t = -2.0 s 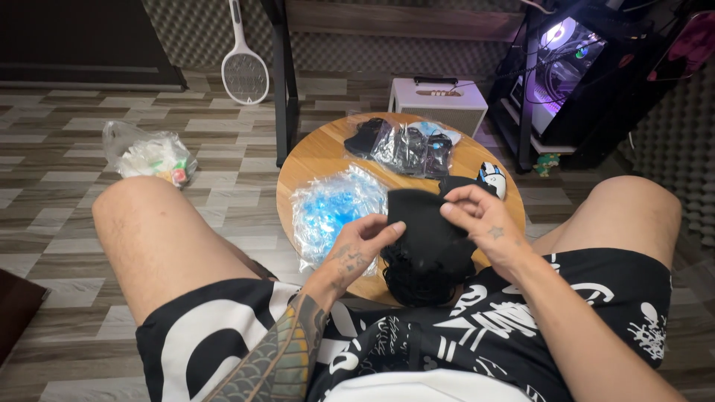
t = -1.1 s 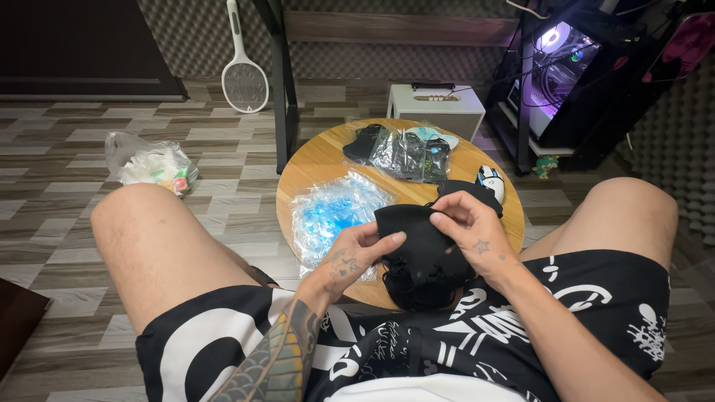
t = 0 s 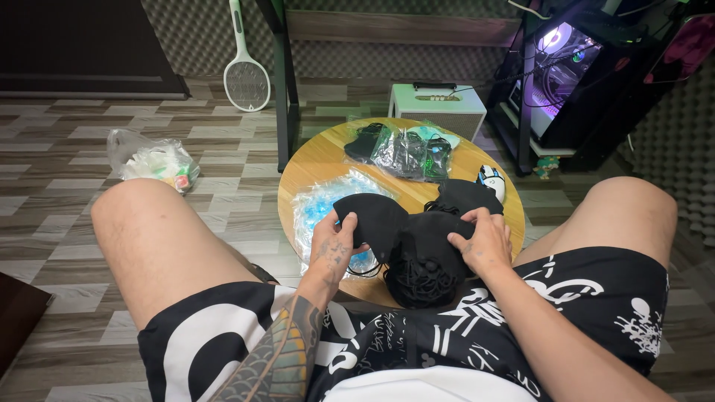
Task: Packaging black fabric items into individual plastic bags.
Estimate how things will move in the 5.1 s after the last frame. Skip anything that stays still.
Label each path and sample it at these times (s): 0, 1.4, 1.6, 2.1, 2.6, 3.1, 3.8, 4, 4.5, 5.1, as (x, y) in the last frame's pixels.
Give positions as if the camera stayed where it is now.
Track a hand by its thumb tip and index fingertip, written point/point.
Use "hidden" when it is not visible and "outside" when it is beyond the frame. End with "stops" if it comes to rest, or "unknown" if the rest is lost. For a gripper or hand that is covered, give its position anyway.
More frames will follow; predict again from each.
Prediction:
stack of black face masks: (373, 221) (400, 226) (402, 227) (394, 230) (377, 224) (367, 218) (368, 215) (395, 230) (405, 230) (409, 235)
black face mask: (433, 238) (403, 226) hidden hidden hidden hidden hidden hidden hidden hidden
black face mask: hidden hidden hidden hidden (433, 242) (432, 241) (413, 221) (401, 228) (407, 230) hidden
left hand: (354, 214)/(355, 211) (387, 215)/(394, 212) (387, 217)/(396, 213) (388, 228)/(384, 237) (372, 223)/(372, 228) (364, 217)/(364, 221) (374, 216)/(373, 221) (399, 220)/(400, 223) (373, 196)/(397, 219) (375, 198)/(387, 199)
right hand: (454, 236)/(466, 222) (430, 209)/(431, 205) (433, 213)/(431, 210) (433, 211)/(430, 216) (453, 239)/(467, 225) (454, 240)/(472, 228) (442, 198)/(444, 191) (419, 204)/(424, 200) (425, 204)/(431, 200) (424, 209)/(417, 207)

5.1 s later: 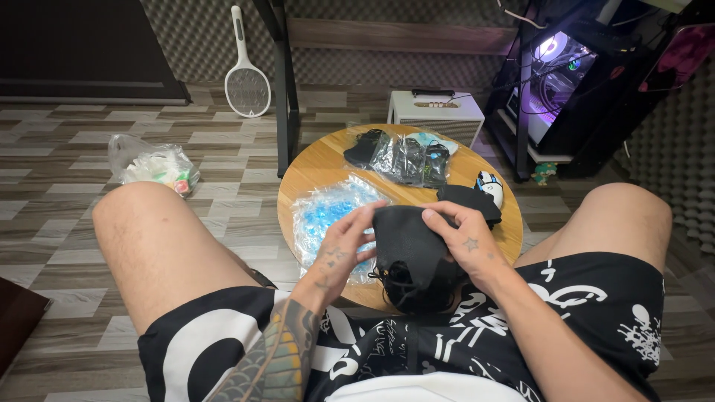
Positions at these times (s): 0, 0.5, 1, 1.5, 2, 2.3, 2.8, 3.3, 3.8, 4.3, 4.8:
stack of black face masks: (409, 239) (405, 239) (395, 233) (367, 221) (368, 223) (369, 223) (386, 227) (394, 228) (401, 234) stops
black face mask: hidden hidden hidden (428, 245) (429, 242) (437, 238) (395, 227) (397, 228) hidden hidden hidden
left hand: (375, 203)/(387, 203) (368, 200)/(379, 197) (393, 221)/(395, 235) (356, 217)/(358, 225) (360, 220)/(362, 227) (361, 220)/(359, 226) (381, 214)/(385, 227) (392, 212)/(400, 231) (386, 217)/(394, 222) (371, 204)/(374, 201) (368, 202)/(374, 202)
right hand: (424, 213)/(417, 212) (419, 214)/(410, 211) (423, 200)/(415, 193) (449, 247)/(456, 233) (456, 235)/(462, 227) (473, 220)/(477, 218) (423, 204)/(424, 203) (424, 208)/(427, 210) (422, 207)/(414, 208) (425, 211)/(414, 208) (420, 213)/(413, 209)

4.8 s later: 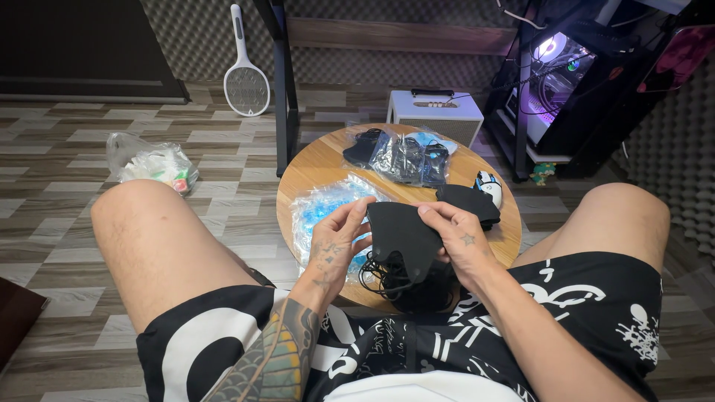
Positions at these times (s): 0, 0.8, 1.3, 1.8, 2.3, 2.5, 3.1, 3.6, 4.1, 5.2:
stack of black face masks: (403, 237) (372, 223) (372, 223) (371, 222) (396, 231) (399, 234) (397, 236) (406, 237) (410, 235) (382, 230)
black face mask: hidden (430, 243) (430, 243) (447, 227) (403, 230) (403, 234) hidden hidden hidden hidden
left hand: (368, 201)/(374, 200) (366, 214)/(368, 222) (363, 216)/(366, 222) (356, 213)/(362, 220) (388, 220)/(396, 224) (395, 224)/(403, 228) (384, 209)/(396, 225) (372, 202)/(378, 198) (389, 202)/(395, 208) (380, 222)/(382, 231)
right hand: (420, 212)/(412, 207) (451, 234)/(460, 223) (446, 244)/(458, 228) (481, 214)/(481, 208) (426, 210)/(428, 202) (424, 216)/(428, 210) (419, 207)/(412, 199) (428, 212)/(416, 209) (434, 203)/(424, 201) (440, 248)/(449, 228)

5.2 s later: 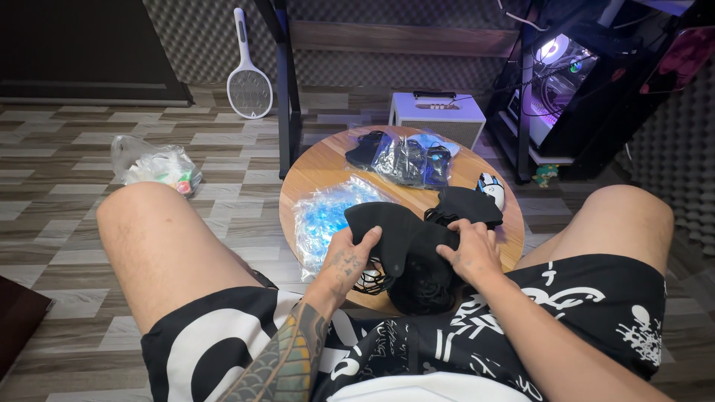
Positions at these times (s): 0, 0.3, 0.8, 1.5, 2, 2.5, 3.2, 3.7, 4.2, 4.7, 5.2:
stack of black face masks: (384, 231) (383, 231) (374, 226) (399, 237) (405, 238) (410, 240) (404, 242) (402, 240) (380, 229) stops
black face mask: (431, 249) (430, 247) (454, 219) (404, 236) hidden hidden hidden hidden hidden hidden hidden
black face mask: hidden hidden hidden hidden hidden hidden hidden hidden (430, 249) (430, 249) (445, 232)
left hand: (383, 223)/(384, 233) (383, 223)/(383, 231) (369, 221)/(370, 230) (408, 226)/(409, 244) (398, 216)/(405, 231) (377, 203)/(385, 198) (365, 199)/(378, 200) (409, 227)/(411, 243) (378, 220)/(378, 231) stops
right hand: (442, 249)/(452, 230) (446, 242)/(454, 228) (484, 205)/(479, 198) (415, 212)/(419, 210) (418, 206)/(423, 196) (429, 211)/(418, 214) (420, 216)/(406, 215) (415, 209)/(406, 204) (443, 247)/(456, 229) (448, 242)/(458, 235) (476, 214)/(468, 210)

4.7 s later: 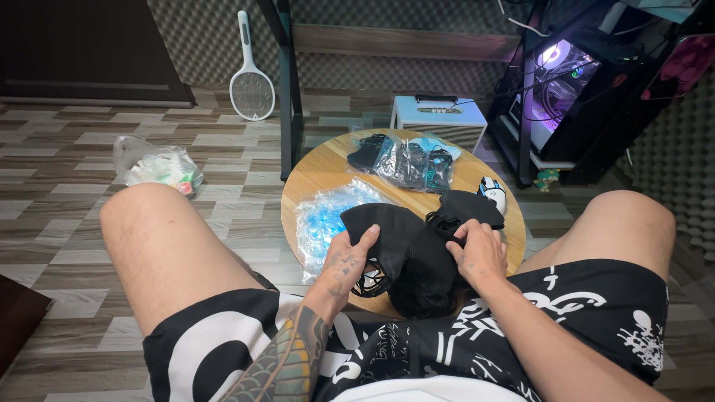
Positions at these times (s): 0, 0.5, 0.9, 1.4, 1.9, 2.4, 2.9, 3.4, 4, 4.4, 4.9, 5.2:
stack of black face masks: (383, 232) (380, 232) (381, 232) (401, 243) (404, 240) (409, 246) (406, 245) (402, 243) (388, 235) (380, 233) (374, 230) (400, 243)
black face mask: (431, 252) (447, 235) (412, 234) (405, 241) hidden hidden hidden hidden hidden hidden hidden hidden
black face mask: hidden hidden hidden hidden hidden hidden hidden hidden (433, 251) (435, 249) (419, 235) (403, 242)
left hand: (381, 223)/(382, 233) (378, 222)/(380, 231) (386, 220)/(388, 233) (409, 231)/(409, 244) (395, 218)/(404, 235) (375, 207)/(384, 206) (368, 204)/(381, 205) (401, 233)/(400, 249) (381, 227)/(381, 235) (376, 222)/(376, 233) (382, 218)/(382, 234) (411, 227)/(411, 243)
right hand: (450, 245)/(459, 238) (478, 218)/(470, 214) (437, 207)/(435, 200) (417, 220)/(424, 217) (425, 208)/(419, 203) (429, 218)/(420, 220) (425, 221)/(415, 224) (431, 208)/(423, 214) (443, 251)/(455, 233) (458, 233)/(461, 228) (435, 214)/(436, 206) (416, 224)/(422, 215)

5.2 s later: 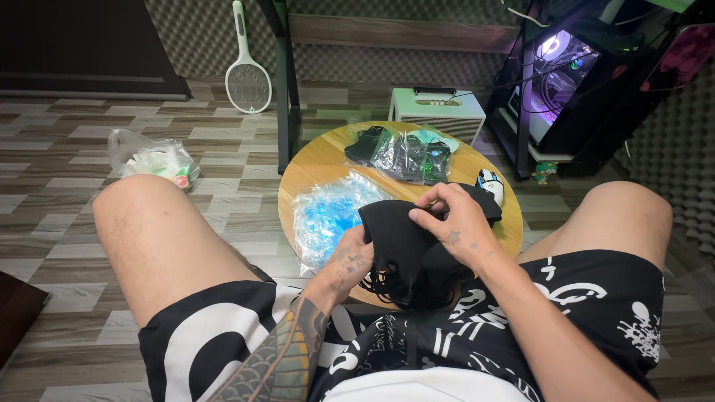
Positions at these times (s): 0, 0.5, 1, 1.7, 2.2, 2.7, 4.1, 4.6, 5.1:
stack of black face masks: (398, 236) (402, 236) (399, 230) (402, 231) (407, 234) (399, 230) (376, 217) (401, 232) (407, 234)
black face mask: hidden hidden hidden hidden hidden (440, 251) (446, 195) (406, 230) (409, 234)
left hand: (409, 220)/(408, 235) (389, 176)/(396, 208) (393, 206)/(402, 227) (364, 195)/(377, 191) (399, 221)/(391, 214) (391, 223)/(391, 226) (370, 213)/(369, 219) (398, 218)/(401, 227) (402, 191)/(398, 214)
right hand: (414, 217)/(420, 207) (414, 217)/(422, 207) (425, 193)/(412, 188) (427, 203)/(415, 200) (428, 203)/(417, 194) (449, 222)/(453, 216) (465, 179)/(468, 166) (421, 211)/(426, 204) (425, 214)/(426, 209)

